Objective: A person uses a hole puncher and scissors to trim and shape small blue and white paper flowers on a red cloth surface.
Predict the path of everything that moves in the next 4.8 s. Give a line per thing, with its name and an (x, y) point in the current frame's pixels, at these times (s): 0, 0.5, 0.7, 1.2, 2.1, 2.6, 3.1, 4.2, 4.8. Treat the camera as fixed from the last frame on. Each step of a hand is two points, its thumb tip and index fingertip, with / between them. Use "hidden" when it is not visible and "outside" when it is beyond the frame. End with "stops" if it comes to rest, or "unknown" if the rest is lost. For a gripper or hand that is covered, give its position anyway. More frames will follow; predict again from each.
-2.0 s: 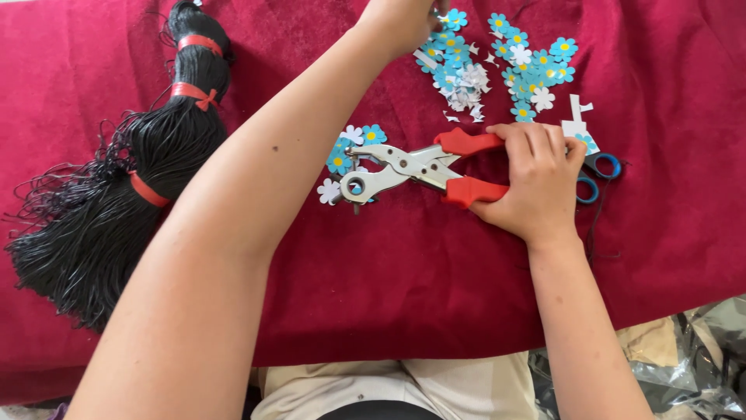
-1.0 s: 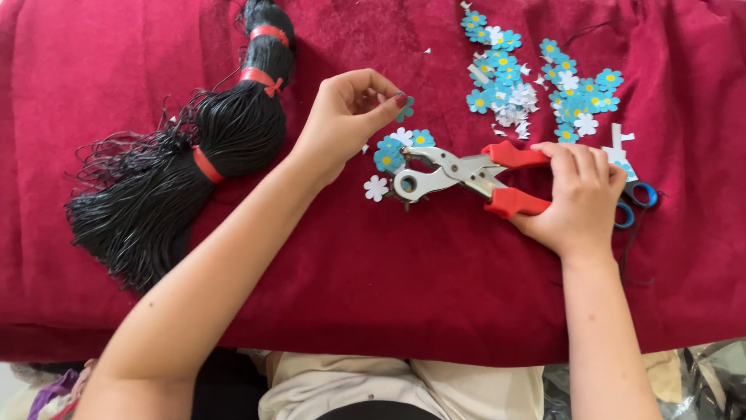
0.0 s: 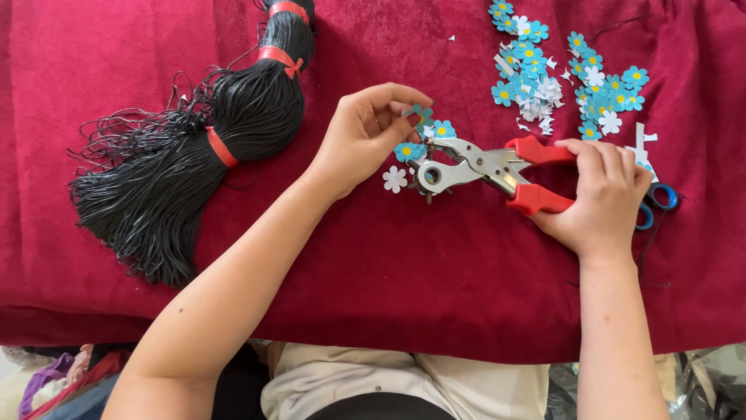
red-handled hole punch pliers: (498, 168) (497, 167) (498, 165) (499, 166) (498, 165) (499, 167) (498, 167) (499, 166) (519, 163)
blue paper flower: (421, 115) (422, 135) (426, 138) (426, 139) (427, 140) (427, 140) (426, 141) (425, 141) (408, 104)
left hand: (413, 123)/(429, 106) (421, 133)/(418, 135) (411, 138)/(417, 138) (420, 141)/(417, 143) (419, 142)/(414, 146) (417, 140)/(413, 146) (415, 141)/(416, 146) (417, 141)/(421, 138) (404, 104)/(401, 106)
right hand: (514, 197)/(564, 149) (514, 197)/(565, 147) (514, 196)/(565, 148) (516, 195)/(565, 148) (517, 196)/(568, 152) (516, 194)/(571, 163) (512, 193)/(572, 166) (514, 192)/(572, 166) (534, 188)/(609, 146)

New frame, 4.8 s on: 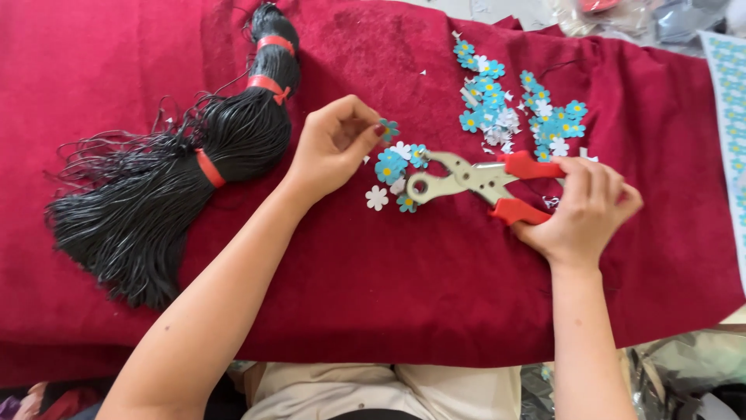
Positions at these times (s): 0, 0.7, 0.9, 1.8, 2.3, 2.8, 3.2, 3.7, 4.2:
red-handled hole punch pliers: (485, 181) (653, 159) (648, 158) (634, 161) stops
black and blue scissors: (589, 205) (589, 205) (589, 205) (585, 182) (615, 231) (533, 205) (404, 164) (392, 126) (399, 121)
left hand: (384, 129)/(381, 131) (387, 136)/(383, 141) (387, 134)/(384, 138) (393, 137)/(389, 141) (390, 136)/(386, 139) (384, 138)/(390, 130) (384, 140)/(397, 121) (377, 129)/(380, 107) (386, 135)/(392, 120)
right hand: (499, 203)/(559, 166) (636, 195)/(693, 213) (630, 203)/(696, 210) (606, 232)/(600, 206) (624, 265)/(633, 242) unknown

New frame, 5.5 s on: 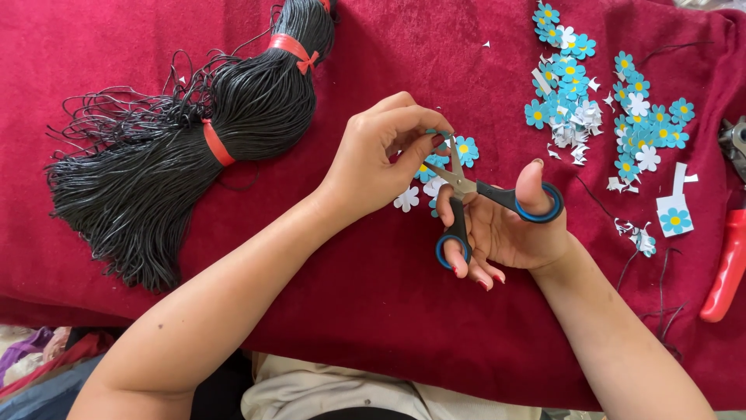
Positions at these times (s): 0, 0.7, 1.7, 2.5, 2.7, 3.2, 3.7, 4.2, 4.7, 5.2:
black and blue scissors: (463, 186) (480, 183) (505, 160) (489, 188) (479, 204) (470, 205) (472, 203) (471, 202) (474, 203) (477, 200)
blue paper flower: (438, 136) (424, 131) (395, 171) (396, 182) stops
blue paper flower: hidden hidden hidden (434, 143) (436, 147) (444, 153) (447, 161) (448, 157) (443, 148) (427, 159)
left hand: (430, 135)/(447, 127) (418, 132)/(432, 116) (417, 175)/(414, 156) (421, 139)/(433, 137) (430, 143)/(438, 140) (442, 152)/(455, 146) (444, 154)/(457, 155) (445, 150)/(458, 143) (434, 148)/(451, 116) (395, 171)/(417, 161)
right hand: (546, 163)/(444, 227) (567, 166)/(462, 219) (600, 155)/(480, 193) (584, 171)/(469, 225) (565, 189)/(469, 246) (551, 181)/(455, 253) (554, 178)/(456, 251) (555, 176)/(455, 249) (556, 188)/(462, 242) (567, 184)/(461, 241)

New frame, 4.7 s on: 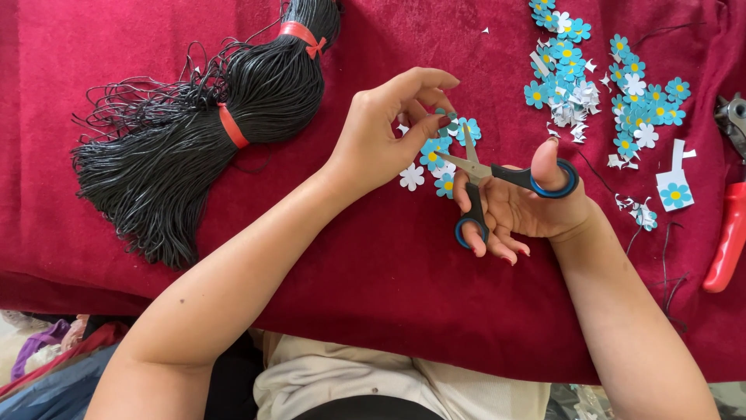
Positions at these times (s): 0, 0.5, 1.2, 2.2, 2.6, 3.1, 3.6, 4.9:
black and blue scissors: (478, 170) (481, 169) (481, 167) (484, 166) (485, 164) (488, 161) (491, 154) (494, 153)
blue paper flower: (403, 155) (403, 155) (394, 153) (385, 162) (381, 167) stops
blue paper flower: (446, 121) (432, 134) (432, 134) hidden hidden hidden hidden hidden
white-backed paper flower: (411, 176) (411, 176) (411, 176) (425, 143) (413, 110) (429, 115) (443, 126) (444, 130)
left hand: (439, 121)/(453, 86) (402, 146)/(422, 135) (388, 161)/(395, 144) (423, 156)/(432, 140) (423, 114)/(431, 116) (428, 118)/(446, 89) (435, 120)/(450, 95) (430, 123)/(448, 113)
right hand: (556, 148)/(467, 211) (566, 145)/(467, 211) (564, 142)/(462, 211) (569, 141)/(466, 208) (566, 148)/(471, 207) (570, 146)/(473, 201) (570, 147)/(469, 190) (581, 145)/(476, 194)

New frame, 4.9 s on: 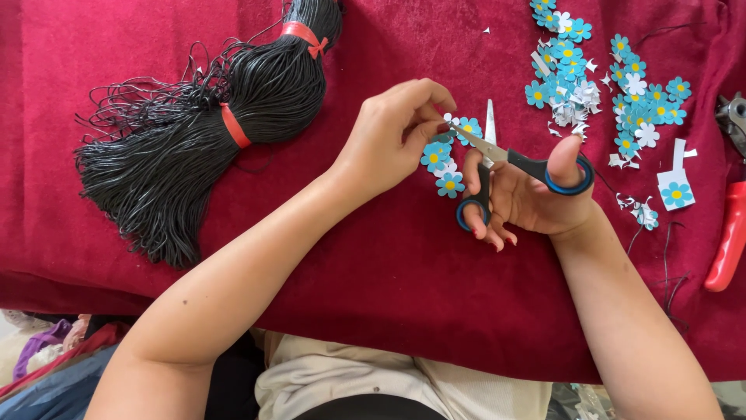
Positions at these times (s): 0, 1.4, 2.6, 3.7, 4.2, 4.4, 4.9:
black and blue scissors: (494, 153) (503, 145) (514, 132) (513, 133) (506, 139) (498, 149) (493, 152)
blue paper flower: hidden hidden (444, 144) (441, 147) (433, 118) (433, 114) (437, 119)
left hand: (430, 123)/(448, 113) (403, 114)/(405, 111) (424, 130)/(434, 136) (433, 161)/(431, 139) (438, 125)/(439, 121) (440, 122)/(434, 118) (444, 126)/(439, 123)
right hand: (581, 144)/(476, 193) (591, 137)/(480, 183) (601, 126)/(487, 169) (599, 127)/(486, 169) (594, 133)/(482, 177) (582, 141)/(478, 186) (573, 144)/(475, 190)

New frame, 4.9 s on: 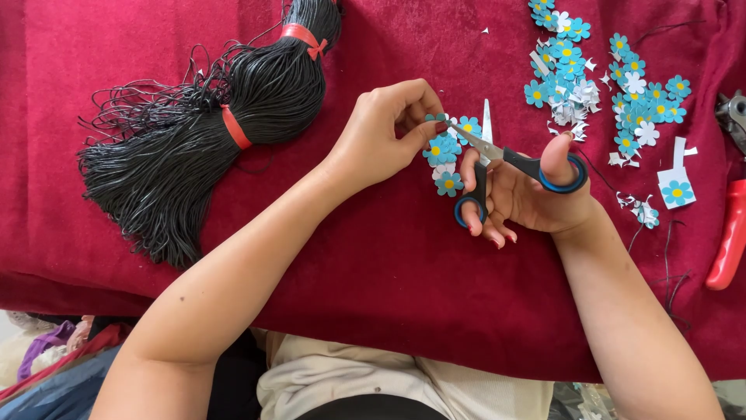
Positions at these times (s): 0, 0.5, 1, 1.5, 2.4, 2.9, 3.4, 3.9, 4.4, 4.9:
blue paper flower: (435, 119) (436, 119) (439, 123) (424, 107) stops
left hand: (442, 126)/(436, 123) (442, 125)/(438, 126) (434, 130)/(439, 128) (425, 114)/(432, 110) (418, 116)/(437, 112) (429, 118)/(433, 113) (418, 122)/(431, 117) (418, 121)/(438, 118) (421, 120)/(433, 115) (426, 118)/(426, 113)

